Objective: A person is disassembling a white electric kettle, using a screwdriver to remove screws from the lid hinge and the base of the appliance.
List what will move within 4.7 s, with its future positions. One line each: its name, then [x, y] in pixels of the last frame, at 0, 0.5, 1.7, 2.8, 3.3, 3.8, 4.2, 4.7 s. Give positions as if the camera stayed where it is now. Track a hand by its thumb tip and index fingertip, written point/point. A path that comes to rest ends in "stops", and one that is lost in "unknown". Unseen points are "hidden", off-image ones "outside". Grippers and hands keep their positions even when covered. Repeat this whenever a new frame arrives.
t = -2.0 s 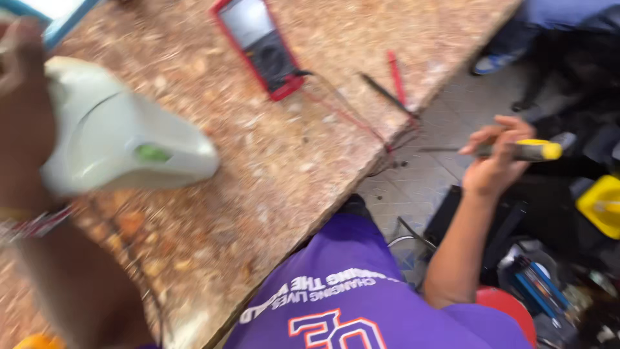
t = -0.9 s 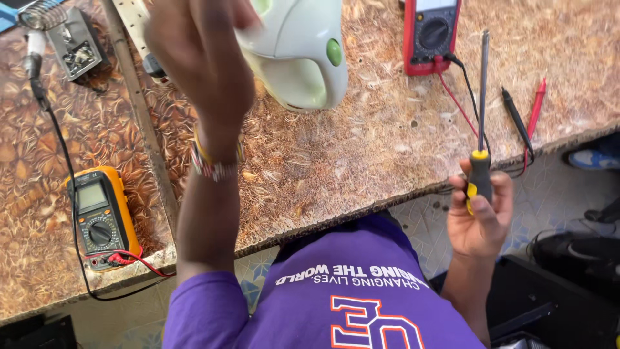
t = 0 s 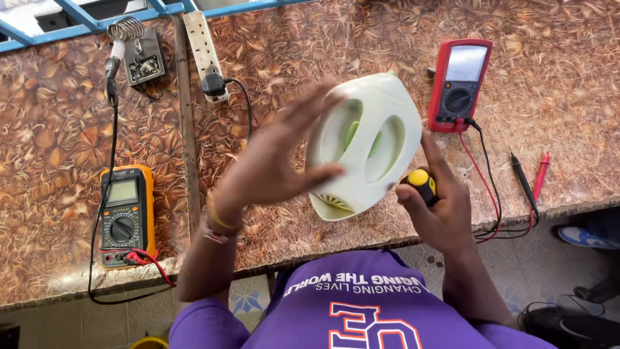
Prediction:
white electric kettle: [363, 145] [387, 169] [419, 151] [424, 142] [425, 159] [408, 167] [420, 156] [432, 154]
black and yellow screwdriver: [419, 184] [439, 252] [461, 252] [466, 250] [552, 270] outside [598, 134] outside
left hand: [348, 179]/[342, 104] [382, 186]/[424, 142] [429, 154]/[444, 129] [409, 85]/[437, 49] [407, 132]/[412, 52] [394, 94]/[370, 124] [405, 95]/[384, 123] [415, 90]/[391, 121]
right hand: [402, 193]/[429, 138] [408, 247]/[417, 220] [430, 242]/[449, 219] [432, 236]/[447, 222] [559, 306]/[544, 236] outside outside outside

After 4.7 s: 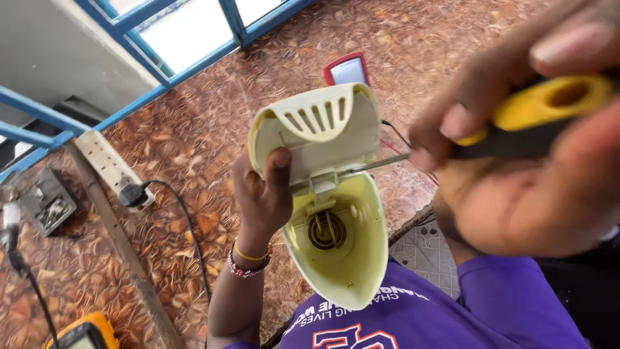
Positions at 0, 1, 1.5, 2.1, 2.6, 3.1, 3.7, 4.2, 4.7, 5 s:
white electric kettle: [329, 199] [319, 210] [314, 204] [306, 196] [311, 196] [313, 198] [313, 204] [312, 207] [313, 202] [315, 202]
black and yellow screwdriver: [484, 136] [570, 119] outside [553, 152] [511, 152] [436, 155] [431, 176] [432, 240] [433, 187] [424, 179]
left hand: [282, 158]/[284, 183] [260, 144]/[267, 112] [256, 141]/[276, 125] [260, 138]/[283, 132] [277, 146]/[292, 141] [279, 145]/[291, 149] [280, 148]/[290, 156] [277, 150]/[286, 164] [275, 150]/[289, 154] [278, 152]/[287, 163]

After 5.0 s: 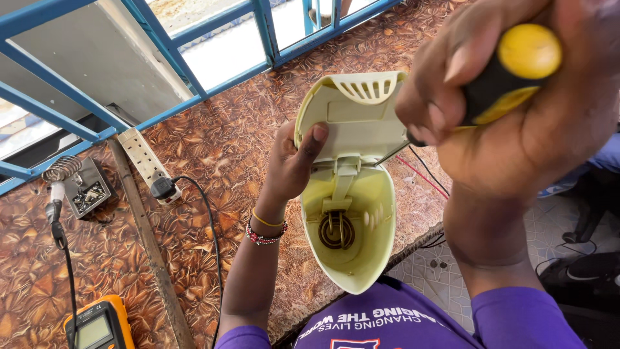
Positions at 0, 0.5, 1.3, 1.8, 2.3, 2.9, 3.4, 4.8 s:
white electric kettle: [349, 186] [355, 180] [355, 184] [355, 186] [355, 181] [364, 179] [364, 185] [367, 184]
black and yellow screwdriver: [480, 97] [505, 93] [498, 111] [486, 105] [471, 96] [487, 85] [508, 83] [511, 88]
left hand: [323, 135]/[326, 151] [328, 138]/[337, 147] [328, 147]/[346, 144] [331, 143]/[345, 154] [330, 142]/[341, 156] [338, 147]/[340, 159] [344, 151]/[340, 162] [345, 150]/[340, 160]
right hand: [591, 39]/[492, 32] [599, 55]/[494, 57] [506, 117]/[477, 119] [401, 148]/[427, 132] [403, 155]/[398, 145] [411, 149]/[401, 136] [419, 140]/[417, 131] [413, 142]/[416, 134]

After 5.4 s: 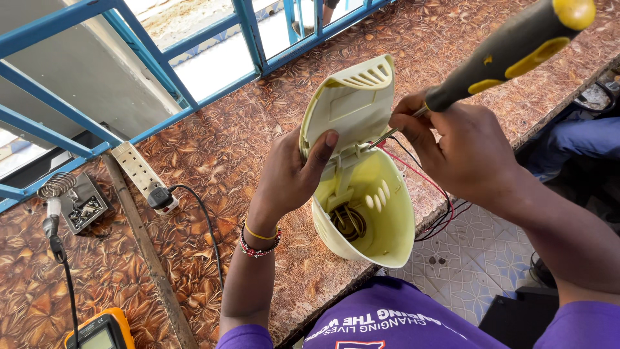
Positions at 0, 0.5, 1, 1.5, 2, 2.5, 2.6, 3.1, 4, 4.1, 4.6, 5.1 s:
black and yellow screwdriver: [475, 76] [486, 88] [493, 94] [488, 83] [386, 130] [395, 127] [395, 130] [464, 124] [431, 88] [436, 107] [423, 84] [385, 88]
left hand: [335, 143]/[328, 157] [334, 142]/[332, 152] [333, 143]/[329, 155] [334, 142]/[331, 154] [337, 143]/[327, 160] [350, 158]/[334, 145] [356, 159]/[339, 139] [343, 152]/[304, 110] [293, 137]/[299, 145] [285, 124]/[286, 138] [294, 129]/[305, 134] [312, 149]/[341, 110]
right hand: [402, 127]/[400, 119] [398, 138]/[395, 126] [400, 136]/[402, 126] [426, 133]/[412, 137] [372, 159]/[382, 162] [381, 155]/[388, 157] [383, 154]/[388, 156] [418, 158]/[421, 167] [413, 155]/[391, 171] [422, 154]/[399, 139] [431, 2]/[444, 24] [482, 36]/[378, 71]

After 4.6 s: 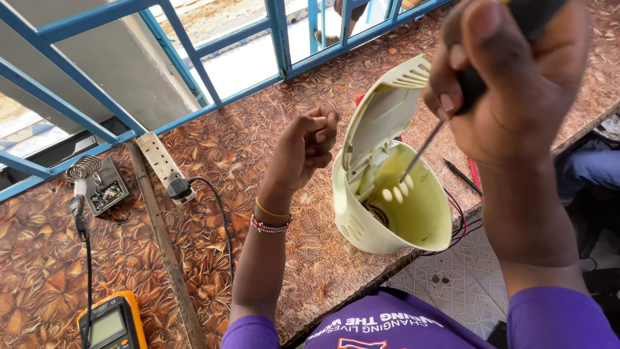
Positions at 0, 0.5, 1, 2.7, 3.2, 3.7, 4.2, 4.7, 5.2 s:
white electric kettle: [387, 176] [382, 182] [381, 181] hidden [378, 198] [396, 192] [387, 188] stops
black and yellow screwdriver: [465, 92] [442, 89] [419, 92] hidden [460, 73] [466, 74] [443, 91] [454, 99] [428, 112]
left hand: [323, 130]/[332, 136] [345, 148]/[368, 116] [357, 151]/[361, 156] unknown
right hand: [484, 18]/[489, 39] [552, 44]/[428, 76] [509, 45]/[408, 73] [459, 142]/[484, 165] [487, 0]/[437, 28] outside/[458, 54] [537, 20]/[440, 44] [604, 61]/[457, 52] [539, 34]/[439, 74]

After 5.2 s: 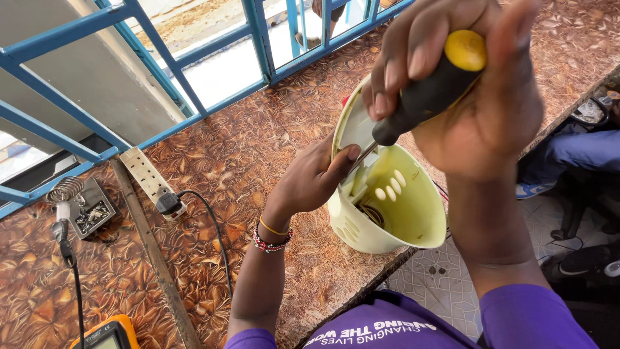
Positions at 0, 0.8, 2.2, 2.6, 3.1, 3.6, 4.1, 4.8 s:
white electric kettle: [381, 182] [384, 186] [383, 189] [385, 192] [384, 193] stops
black and yellow screwdriver: [417, 105] [423, 114] [421, 103] [423, 98] [434, 109] [451, 118] [452, 117] [462, 119]
left hand: [357, 155]/[346, 167] [359, 157]/[347, 169] [356, 157]/[366, 154] [355, 158]/[357, 166] [349, 179]/[345, 170] [335, 166]/[323, 195] [332, 163]/[339, 190] [329, 167]/[346, 186]
right hand: [522, 19]/[424, 66] [534, 34]/[426, 79] [365, 162]/[362, 152] [377, 160]/[367, 153] [374, 164]/[364, 159] [374, 170]/[364, 166] [374, 165]/[368, 164] [377, 165]/[373, 157]

